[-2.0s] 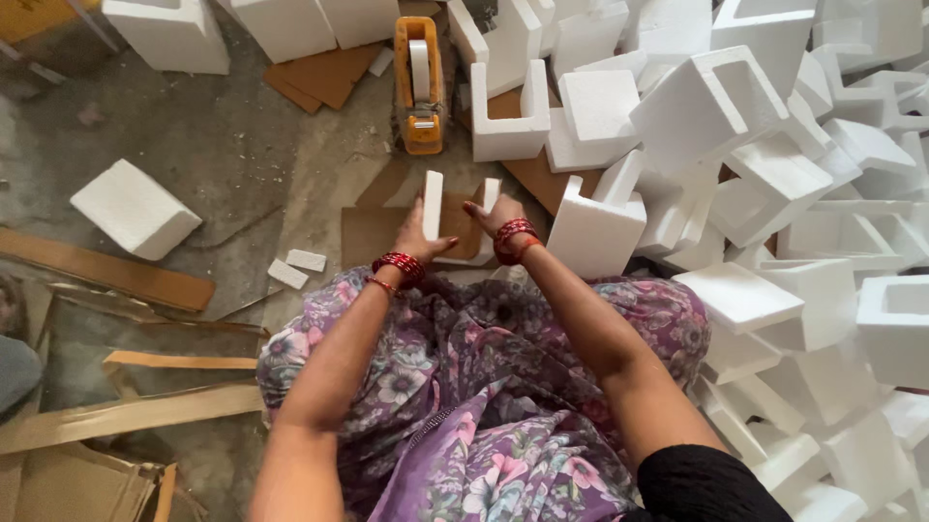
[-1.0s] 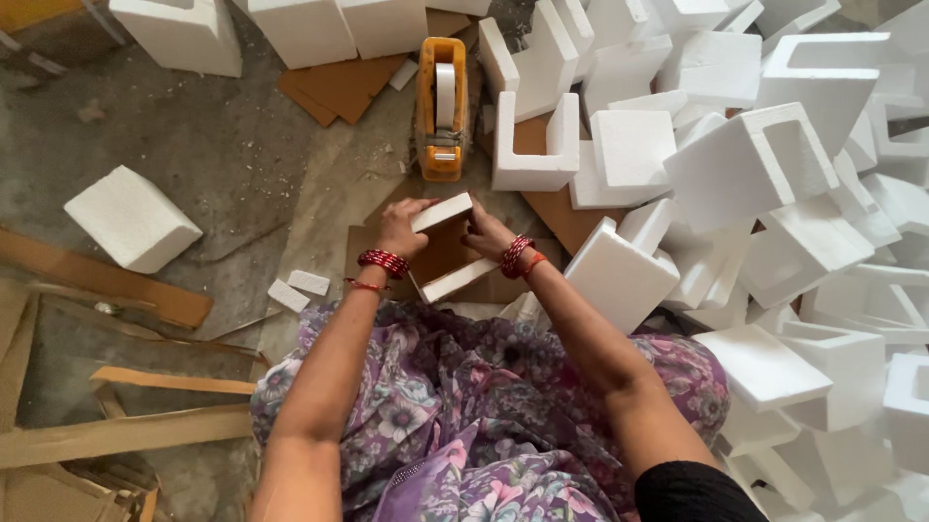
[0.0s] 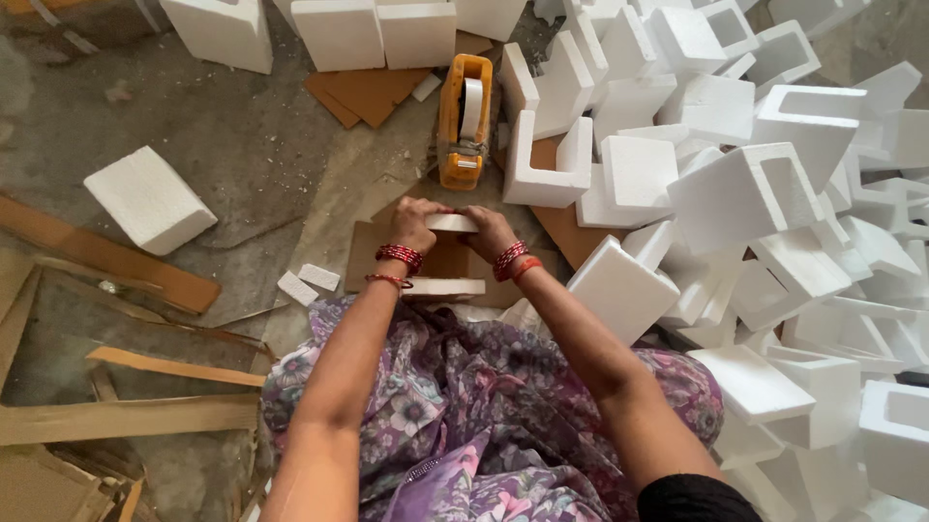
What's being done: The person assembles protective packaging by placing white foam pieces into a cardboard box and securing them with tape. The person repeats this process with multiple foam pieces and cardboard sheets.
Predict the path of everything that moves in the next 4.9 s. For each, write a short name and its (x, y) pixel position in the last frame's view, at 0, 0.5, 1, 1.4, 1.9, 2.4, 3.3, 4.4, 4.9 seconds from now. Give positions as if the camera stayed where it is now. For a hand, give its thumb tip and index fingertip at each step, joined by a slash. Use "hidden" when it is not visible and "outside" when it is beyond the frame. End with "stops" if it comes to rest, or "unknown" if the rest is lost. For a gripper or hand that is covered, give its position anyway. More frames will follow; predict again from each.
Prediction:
cardboard-lined white foam U-piece: (447, 257) (452, 251) (454, 254) (456, 256) (444, 263) (451, 262) (446, 267) (480, 262) (475, 267)
left hand: (428, 226)/(448, 215) (431, 218)/(451, 204) (433, 223)/(457, 209) (431, 225)/(456, 213) (419, 236)/(445, 220) (421, 233)/(449, 220) (418, 236)/(430, 219) (448, 241)/(459, 218) (448, 242)/(462, 220)
right hand: (460, 242)/(458, 214) (477, 139)/(480, 152) (474, 261)/(474, 264) (475, 240)/(487, 233) (475, 189)/(475, 189) (455, 201)/(452, 199) (462, 254)/(474, 221) (470, 261)/(468, 264) (464, 273)/(464, 268)

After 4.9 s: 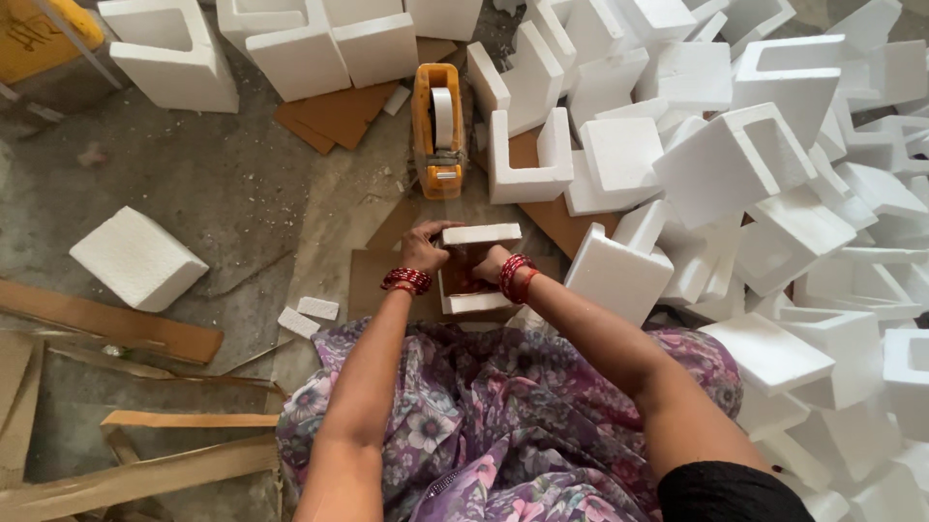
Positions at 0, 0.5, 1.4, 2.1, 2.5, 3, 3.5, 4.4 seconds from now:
cardboard-lined white foam U-piece: (478, 268) (476, 266) (477, 278) (475, 283) (480, 283) (484, 244) (475, 255) (479, 250)
left hand: (447, 247)/(459, 223) (446, 245)/(449, 226) (457, 257)/(447, 240) (458, 261)/(448, 232) (456, 268)/(445, 248) (451, 239)/(447, 232) (451, 235)/(447, 214) (450, 234)/(451, 215)
right hand: (468, 276)/(468, 271) (470, 273)/(471, 270) (445, 225)/(458, 231) (467, 236)/(469, 233) (463, 223)/(464, 220) (507, 234)/(514, 205) (466, 145)/(474, 150) (467, 258)/(464, 250)

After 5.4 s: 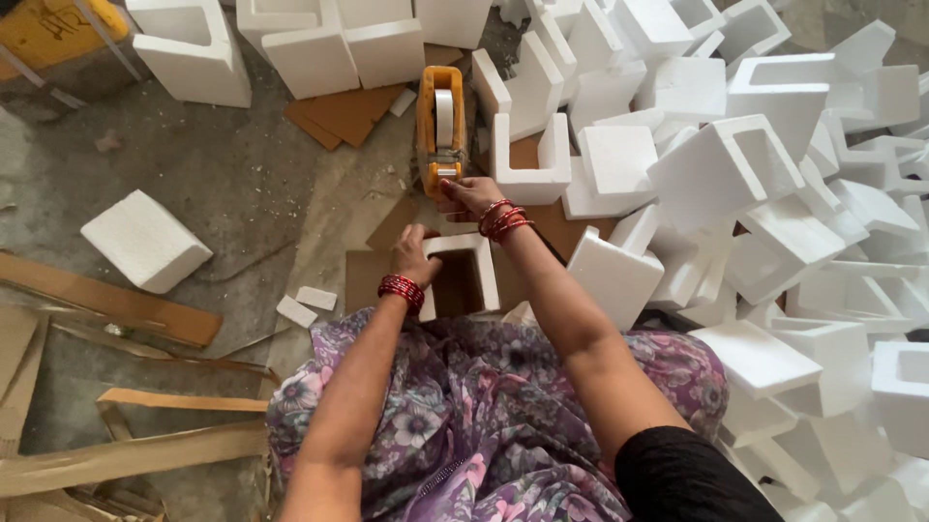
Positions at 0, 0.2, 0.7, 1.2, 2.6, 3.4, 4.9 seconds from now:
cardboard-lined white foam U-piece: (459, 274) (462, 276) (456, 314) (459, 320) (455, 324) hidden hidden
white foam U-piece: (615, 274) (615, 274) (615, 274) (615, 274) (615, 274) (615, 274) (493, 250)
dull brown cardboard mat: (370, 278) (370, 278) (370, 278) (370, 278) (370, 278) (370, 278) (421, 282)
left hand: (437, 257)/(433, 236) (438, 260)/(433, 237) (440, 326)/(444, 316) (450, 355)/(448, 358) (433, 355)/(432, 360) outside (355, 269)/(345, 253)
right hand: (444, 180)/(441, 191) (443, 183)/(443, 191) (434, 281)/(440, 277) (453, 291)/(463, 253) (483, 287)/(515, 244) outside (510, 260)/(529, 227)

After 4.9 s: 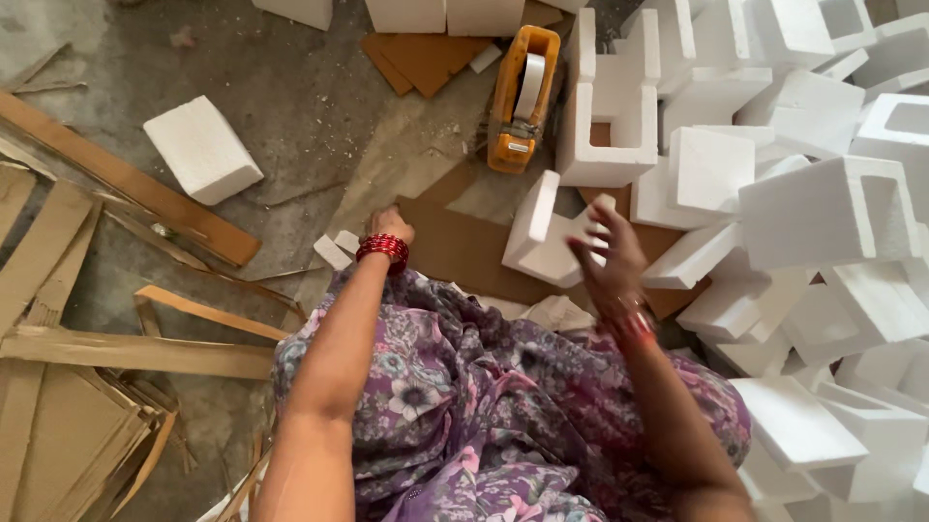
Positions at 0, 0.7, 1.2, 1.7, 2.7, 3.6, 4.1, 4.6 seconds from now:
white foam U-piece: (556, 235) (576, 250) (485, 235) (486, 231) (483, 222) (494, 227) (516, 223) (516, 230)
dull brown cardboard mat: (464, 254) (456, 240) (503, 255) (522, 239) stops
white foam U-piece: (694, 254) (694, 254) (694, 254) (694, 254) (694, 254) (694, 254) (831, 236) (851, 308)
left hand: (403, 230)/(396, 212) (410, 214)/(398, 203) (429, 213)/(420, 214) (470, 229)/(453, 199) (466, 229)/(441, 192) (473, 271)/(500, 183) (476, 274)/(506, 195) (475, 274)/(506, 195)
right hand: (570, 248)/(596, 218) (539, 264)/(568, 228) (431, 251)/(467, 211) (464, 256)/(464, 234) (503, 241)/(526, 211) (494, 194)/(477, 171) (732, 212)/(742, 183) (808, 265)/(803, 270)

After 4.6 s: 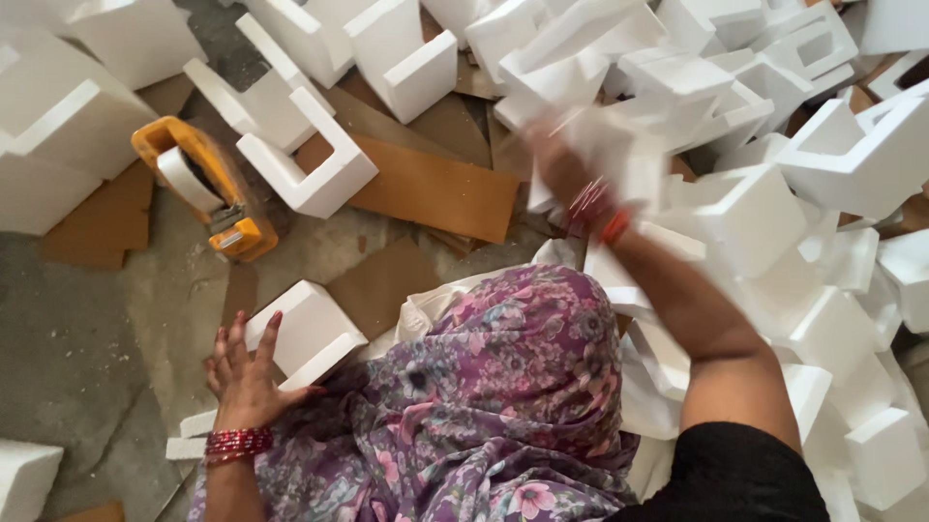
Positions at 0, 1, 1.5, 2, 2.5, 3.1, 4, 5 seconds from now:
white foam U-piece: (306, 335) (302, 318) (305, 331) (296, 335) (294, 350) (301, 356) (313, 367) (313, 346)
short brown cardboard sheet: (421, 186) (452, 119) (594, 74) (373, 190) (335, 321) (304, 313) (315, 327) (320, 337)
long brown cardboard sheet: hidden hidden (452, 122) (443, 140) (431, 165) stops
white foam U-piece: (602, 160) (621, 182) (621, 182) hidden hidden hidden hidden hidden
left hand: (318, 390)/(276, 309) (310, 380)/(274, 302) (315, 389)/(281, 313) (315, 389)/(278, 320) (304, 374)/(291, 335) (306, 373)/(272, 321) (277, 356)/(254, 328) (268, 342)/(257, 343)
right hand: (558, 141)/(560, 146) (568, 105)/(570, 113) (688, 28)/(682, 20) (433, 77)/(419, 72) (331, 305)/(347, 240) (318, 328)/(309, 309) (320, 328)/(313, 320) (325, 331)/(323, 327)

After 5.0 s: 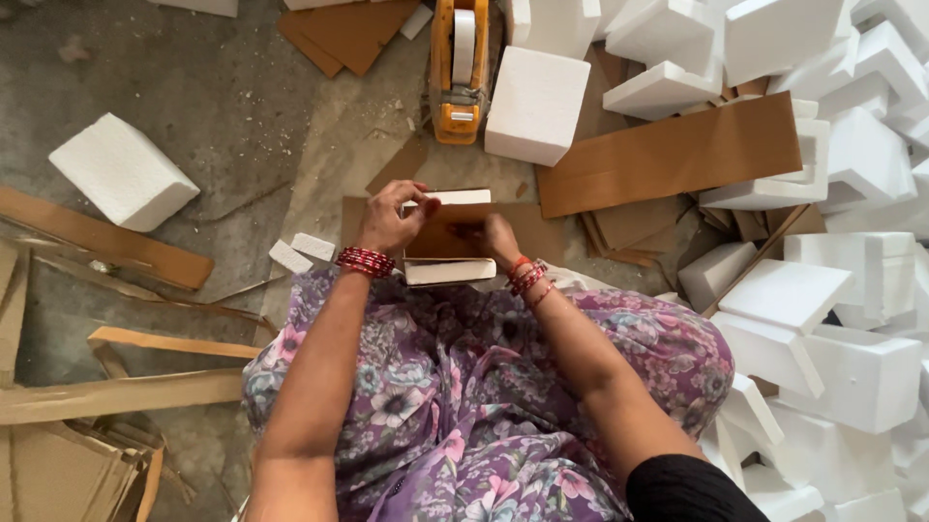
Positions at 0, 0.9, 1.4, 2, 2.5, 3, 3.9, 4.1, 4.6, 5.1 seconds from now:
left hand: (436, 207)/(424, 201) (425, 202)/(433, 187) (426, 201)/(430, 182) (431, 206)/(446, 174) stops
right hand: (456, 230)/(455, 226) (487, 215)/(487, 204) (473, 278)/(442, 250) (468, 273)/(445, 252) (468, 275)/(446, 253) (483, 198)/(490, 159) (471, 207)/(467, 179) (476, 175)/(473, 159) (465, 85)/(474, 105) (484, 231)/(484, 232)

